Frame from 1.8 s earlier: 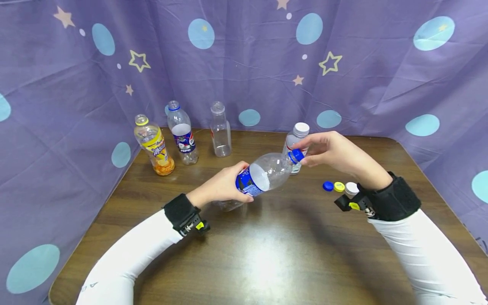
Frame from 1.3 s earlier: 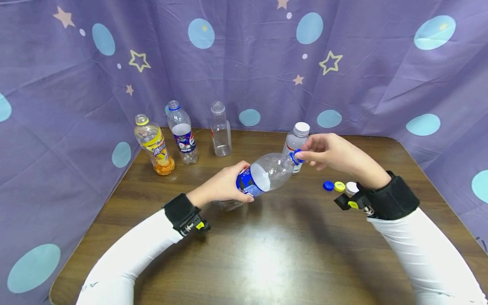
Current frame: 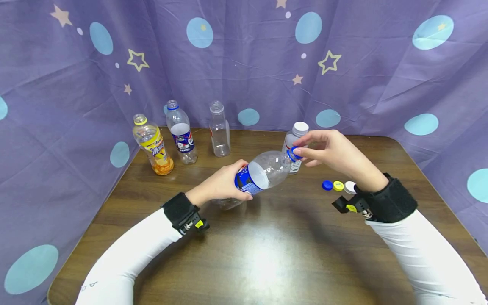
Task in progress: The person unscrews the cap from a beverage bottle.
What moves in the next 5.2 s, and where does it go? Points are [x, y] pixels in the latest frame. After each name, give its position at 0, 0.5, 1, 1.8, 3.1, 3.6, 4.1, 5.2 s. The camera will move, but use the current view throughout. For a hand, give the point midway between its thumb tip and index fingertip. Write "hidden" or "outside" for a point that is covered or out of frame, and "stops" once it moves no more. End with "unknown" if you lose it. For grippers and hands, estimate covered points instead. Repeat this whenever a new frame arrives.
large clear bottle with blue label: [253, 178] [252, 179] [253, 179] [254, 178] [249, 175] [200, 132] [205, 141] [207, 141]
blue bottle cap: [295, 152] [296, 154] [297, 151] [367, 175] [365, 186] stops
left hand: [256, 183] [256, 184] [256, 184] [256, 183] [251, 181] [210, 139] [210, 146] unknown
right hand: [299, 151] [303, 155] [303, 150] [374, 175] [312, 197] [315, 207] stops

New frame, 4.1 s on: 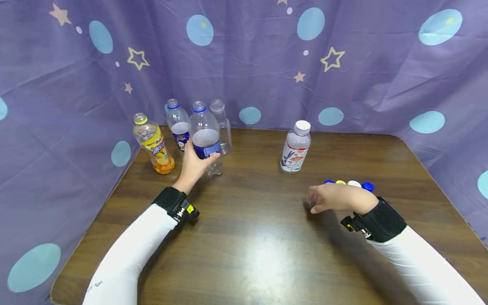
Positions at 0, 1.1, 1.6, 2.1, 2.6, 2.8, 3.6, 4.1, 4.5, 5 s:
small clear bottle with white and red label: [295, 149] [295, 149] [295, 149] [295, 149] [295, 149] [298, 150] [275, 183] [276, 181] [270, 181] [268, 180]
white bottle cap: [303, 126] [303, 126] [303, 126] [303, 126] [303, 126] [303, 127] [296, 162] [296, 160] [287, 159] [287, 158]
right hand: [316, 209] [313, 207] [314, 180] [329, 208] [331, 209] [331, 210] [328, 210] [297, 151] [289, 156] [288, 154]

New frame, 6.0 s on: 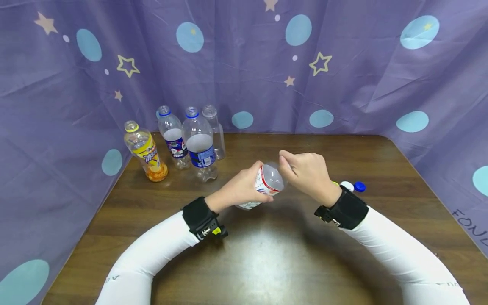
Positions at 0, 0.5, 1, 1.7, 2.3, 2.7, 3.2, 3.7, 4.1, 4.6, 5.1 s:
small clear bottle with white and red label: [265, 183] [261, 183] [259, 182] [260, 182] [259, 181] stops
left hand: [275, 188] [272, 187] [268, 185] [269, 186] [268, 185] stops
right hand: [291, 162] [285, 160] [282, 166] [282, 157] [285, 167] [283, 171] [284, 159] [287, 164] [282, 165] [286, 163] [286, 167]

